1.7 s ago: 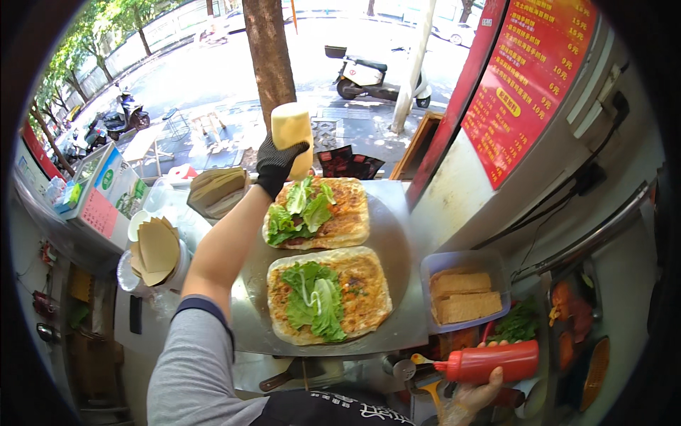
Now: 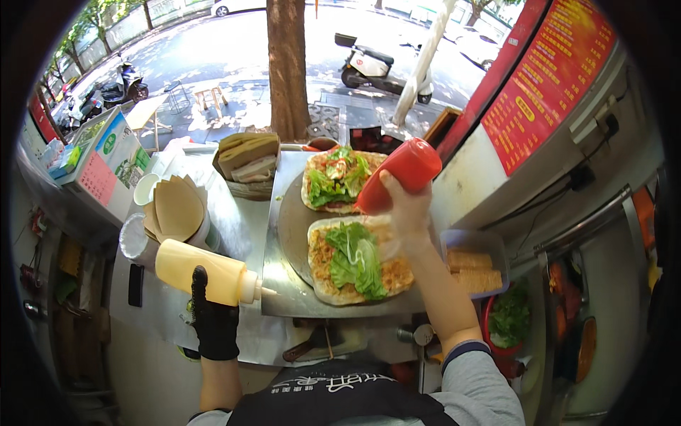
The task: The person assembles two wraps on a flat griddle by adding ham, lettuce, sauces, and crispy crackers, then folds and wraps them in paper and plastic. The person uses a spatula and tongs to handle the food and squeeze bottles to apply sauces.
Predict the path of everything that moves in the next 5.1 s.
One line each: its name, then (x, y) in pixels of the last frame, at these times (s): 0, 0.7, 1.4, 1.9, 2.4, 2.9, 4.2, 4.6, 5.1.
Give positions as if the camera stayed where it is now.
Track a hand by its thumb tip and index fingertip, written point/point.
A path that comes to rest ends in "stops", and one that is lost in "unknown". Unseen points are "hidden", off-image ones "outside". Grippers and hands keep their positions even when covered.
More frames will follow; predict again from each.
pale yellow mayonnaise squeeze bottle: (208, 274) (223, 286) (446, 361) outside stops
red ketchup squeeze bottle: (400, 176) (415, 235) (479, 410) outside stops
flatbread wrap with lettuce: (359, 260) (359, 260) (359, 260) (359, 260) (359, 260) (359, 260) (387, 261) (391, 259) (392, 258)
metal tongs: hidden hidden (474, 420) (474, 420) (465, 418) (330, 340) (366, 332) (380, 320) (379, 328)
left hand: (199, 276)/(212, 266) (227, 290)/(227, 272) (432, 346)/(430, 342) outside (405, 409)/(407, 402) (275, 324)/(284, 316) (352, 256)/(364, 255) (371, 256)/(383, 245) (350, 251)/(371, 256)
right hand: (381, 176)/(404, 156) (397, 229)/(425, 218) (488, 405)/(483, 399) outside (453, 425)/(467, 423) (336, 361)/(363, 340) (363, 356)/(388, 335) (377, 352)/(369, 351) (368, 364)/(379, 350)

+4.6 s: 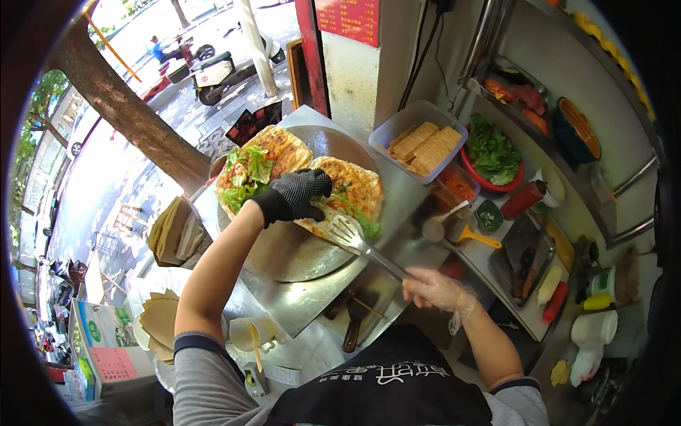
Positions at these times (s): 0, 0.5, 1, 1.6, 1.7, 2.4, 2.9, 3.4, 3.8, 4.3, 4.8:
flatbread wrap with lettuce: (343, 200) (343, 199) (337, 208) (324, 226) (323, 225) (322, 220) (312, 225) (315, 221) (317, 221) (315, 221) (328, 210)
metal tongs: (378, 257) (383, 264) (379, 255) (381, 244) (379, 235) (388, 230) (388, 208) (389, 181) (377, 226) (407, 225) (380, 244)
left hand: (324, 214)/(325, 196) (306, 226)/(325, 214) (302, 236)/(313, 225) (305, 239)/(304, 214) (299, 245)/(307, 220) (309, 244)/(306, 220) (301, 236)/(297, 202) (313, 226)/(303, 203) (317, 218)/(299, 199) (319, 221)/(297, 195) (339, 238)/(309, 211)
right hand: (405, 282)/(400, 287) (407, 298)/(406, 279) (418, 282)/(415, 248) (422, 252)/(417, 249) (419, 240)/(422, 245) (435, 237)/(420, 206) (428, 207)/(411, 189) (425, 186)/(420, 192) (399, 239)/(395, 250) (426, 239)/(418, 251) (402, 250)/(389, 259)

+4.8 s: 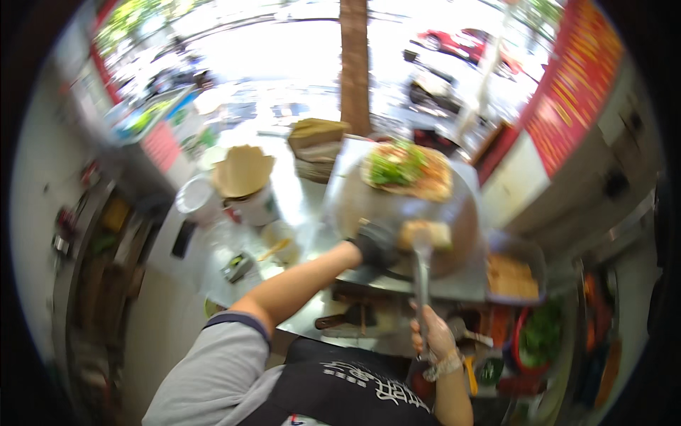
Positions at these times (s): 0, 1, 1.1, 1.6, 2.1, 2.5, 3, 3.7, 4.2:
flatbread wrap with lettuce: (415, 235) (246, 141) (248, 143) (286, 159) (306, 167) outside hidden hidden hidden
metal tongs: (422, 285) (264, 182) (263, 184) (314, 207) (330, 228) outside hidden hidden hidden
left hand: (402, 258)/(404, 223) (250, 170)/(247, 140) (250, 174)/(250, 144) (262, 177)/(258, 136) (250, 181)/(248, 147) (333, 302)/(357, 274) outside outside outside
right hand: (428, 306)/(413, 305) (263, 208)/(265, 218) (261, 212)/(261, 222) (309, 235)/(307, 245) (314, 262)/(308, 266) outside unknown

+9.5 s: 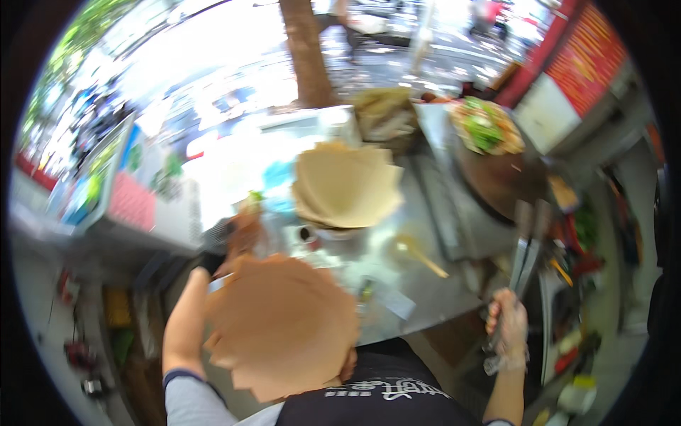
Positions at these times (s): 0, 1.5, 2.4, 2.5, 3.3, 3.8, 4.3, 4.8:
flatbread wrap with lettuce and ham: (485, 127) (493, 161) (491, 150) stops
metal tongs: (525, 261) (558, 226) (533, 183) (533, 181) (553, 177) (537, 179) (535, 163) (542, 167)
left hand: (230, 227)/(233, 220) (499, 181)/(504, 158) (489, 170)/(485, 163) (489, 167)/(484, 162) (483, 165)/(487, 159) (493, 170)/(489, 161) (487, 169)/(496, 150) (491, 162)/(489, 149)
right hand: (507, 290)/(497, 299) (568, 246)/(573, 225) (553, 199)/(548, 184) (553, 196)/(547, 184) (563, 194)/(563, 169) (559, 192)/(553, 176) (556, 169)/(546, 173) (557, 182)/(555, 159)

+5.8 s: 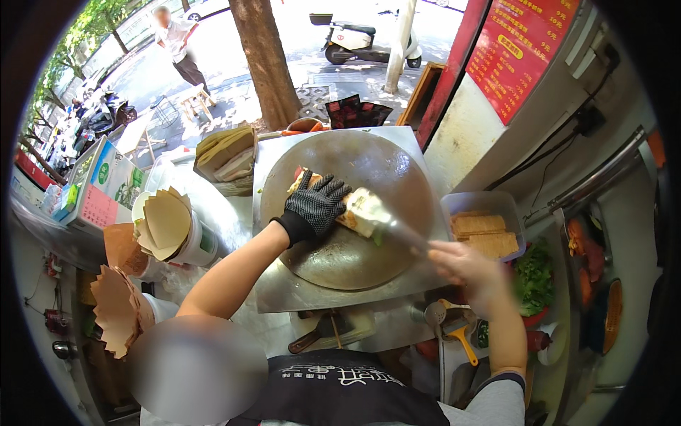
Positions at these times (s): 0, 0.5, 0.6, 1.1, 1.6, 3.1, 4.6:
flatbread wrap with lettuce and ham: (338, 204) (335, 201) (329, 210) (324, 215) (290, 227) (130, 305) (130, 305)
metal tongs: (404, 232) (409, 232) (393, 253) (367, 273) (328, 265) (408, 413) hidden
left hand: (341, 207)/(347, 187) (317, 202)/(311, 185) (321, 204)/(314, 184) (319, 214)/(318, 200) (288, 237)/(287, 202) (107, 299)/(106, 284) (260, 350)/(264, 353)
right hand: (434, 251)/(422, 247) (428, 259)/(425, 247) (416, 282)/(413, 265) (385, 306)/(379, 298) (355, 307)/(351, 302) (385, 423)/(391, 420) (299, 422)/(286, 407)

